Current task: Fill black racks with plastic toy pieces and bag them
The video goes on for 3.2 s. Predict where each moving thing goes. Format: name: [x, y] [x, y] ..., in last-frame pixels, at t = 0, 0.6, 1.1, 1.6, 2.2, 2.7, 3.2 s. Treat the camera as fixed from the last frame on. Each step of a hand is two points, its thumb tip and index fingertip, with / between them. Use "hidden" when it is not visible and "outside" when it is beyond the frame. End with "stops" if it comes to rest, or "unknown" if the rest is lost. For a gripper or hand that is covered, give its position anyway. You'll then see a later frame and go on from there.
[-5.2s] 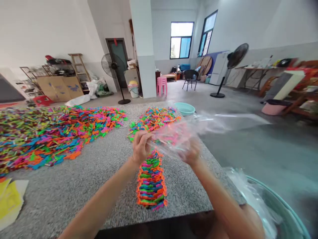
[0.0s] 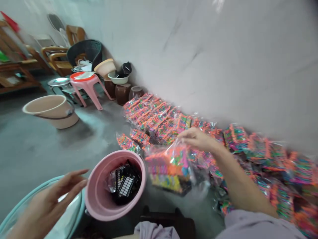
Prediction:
clear plastic bag: [175, 169] [182, 127] hidden hidden hidden hidden hidden
rack filled with colorful toys: [169, 169] [182, 127] hidden hidden hidden hidden hidden
black plastic rack: hidden hidden [122, 185] [68, 196] hidden hidden hidden

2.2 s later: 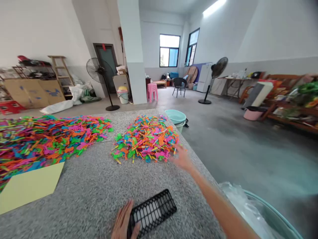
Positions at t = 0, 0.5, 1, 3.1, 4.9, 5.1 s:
black plastic rack: [152, 212] [152, 219] [153, 225] stops
pale yellow backing sheet: [30, 186] [30, 186] [30, 186] [18, 187] hidden hidden
heap of colorful toy pieces: [148, 141] [148, 148] [148, 157] [153, 170] stops

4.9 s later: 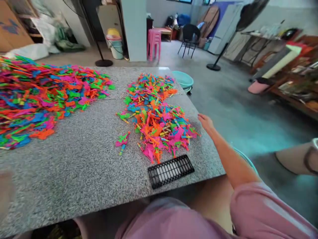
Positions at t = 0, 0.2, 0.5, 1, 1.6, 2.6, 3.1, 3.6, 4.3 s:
black plastic rack: [171, 171] [171, 171] [162, 180] [135, 182] [127, 168] [130, 166] [131, 165] [132, 171] [124, 176]
heap of colorful toy pieces: [161, 129] [161, 129] [168, 127] [167, 130] stops
pink and green toy piece: [122, 141] [122, 141] [122, 141] [118, 147] [139, 150] [123, 173] [111, 184] [105, 191] [92, 192]
right hand: [200, 117]/[198, 117] [178, 142]/[174, 138] [153, 162]/[148, 156] [120, 151]/[125, 148] [139, 158]/[141, 157] [118, 186]/[119, 185] [124, 184]/[119, 175] [137, 186]/[130, 177] [144, 147]/[145, 150]

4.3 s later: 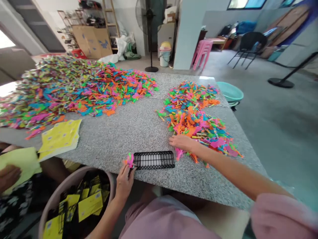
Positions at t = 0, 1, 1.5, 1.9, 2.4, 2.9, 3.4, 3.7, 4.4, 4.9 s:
black plastic rack: [152, 160] [159, 159] [159, 158] [157, 155] [158, 155] [157, 155] [156, 156] [159, 155] stops
pink and green toy piece: [130, 160] [135, 165] [136, 164] hidden hidden hidden hidden hidden hidden hidden
pink toy piece: [178, 153] [138, 158] [138, 158] [138, 154] [138, 154] [138, 152] [139, 152] [138, 152] [138, 152] hidden
pink and green toy piece: hidden hidden [158, 168] [159, 156] [147, 160] [141, 159] hidden hidden hidden hidden
blue and pink toy piece: hidden [172, 143] [172, 143] [172, 143] [172, 143] [172, 143] [168, 147] [147, 144] [142, 150] [144, 148]
left hand: [135, 170]/[135, 167] [141, 170]/[142, 169] [141, 174]/[137, 164] [141, 163]/[143, 156] [141, 164]/[142, 156] [144, 161]/[144, 154] [142, 163]/[143, 156] stops
right hand: [174, 143]/[174, 146] [140, 155]/[136, 153] [173, 162]/[164, 161] [163, 162]/[163, 161] [146, 166]/[144, 165] [154, 161]/[153, 158] [168, 155]/[167, 152] [145, 152]/[143, 147] [142, 154]/[139, 148] [180, 143]/[174, 141]

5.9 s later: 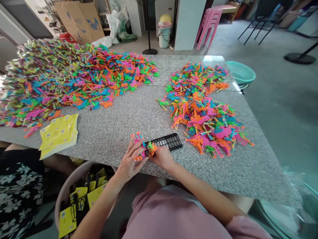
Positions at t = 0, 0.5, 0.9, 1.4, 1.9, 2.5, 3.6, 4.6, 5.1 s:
orange and green toy piece: [152, 149] [147, 153] [145, 149] hidden hidden hidden hidden hidden hidden
pink and orange toy piece: hidden hidden [198, 141] [161, 140] [145, 141] [147, 139] hidden hidden hidden
orange toy piece: hidden hidden hidden hidden hidden hidden [175, 140] [145, 147] [147, 147]
left hand: [145, 157]/[146, 151] [147, 159]/[148, 146] [147, 154]/[147, 149] [147, 155]/[147, 150] [147, 155]/[146, 149] [147, 155]/[147, 150] [145, 154]/[146, 148] [147, 153]/[149, 143] [146, 152]/[147, 145]
right hand: [149, 158]/[150, 156] [147, 157]/[145, 156] [201, 138]/[194, 136] [154, 144]/[154, 141] [146, 140]/[143, 138] [146, 143]/[144, 140] [189, 143]/[191, 143] [150, 154]/[147, 151] [173, 123]/[170, 122]

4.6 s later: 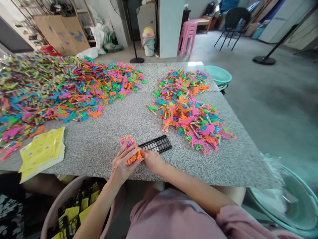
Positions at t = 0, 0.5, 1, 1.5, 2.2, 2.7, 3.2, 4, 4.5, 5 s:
pink and orange toy piece: hidden [165, 123] [158, 137] [143, 141] [138, 145] hidden hidden hidden hidden hidden
blue and orange toy piece: hidden hidden hidden hidden hidden [169, 129] [151, 143] [137, 151] hidden hidden
green toy piece: hidden hidden hidden hidden hidden hidden [167, 120] [167, 120] [154, 131] [141, 143]
left hand: [140, 159]/[141, 149] [139, 158]/[139, 151] [138, 158]/[140, 150] [138, 157]/[139, 151] [137, 158]/[138, 150] [141, 165]/[143, 152] [138, 162]/[140, 156] [138, 156]/[140, 148] [135, 161]/[138, 152] [135, 161]/[138, 153]
right hand: [144, 160]/[140, 157] [163, 126]/[161, 126] [158, 127]/[157, 129] [141, 147]/[139, 145] [162, 129]/[165, 125] [169, 133]/[170, 134] [145, 155]/[146, 152] [162, 138]/[157, 135] unknown

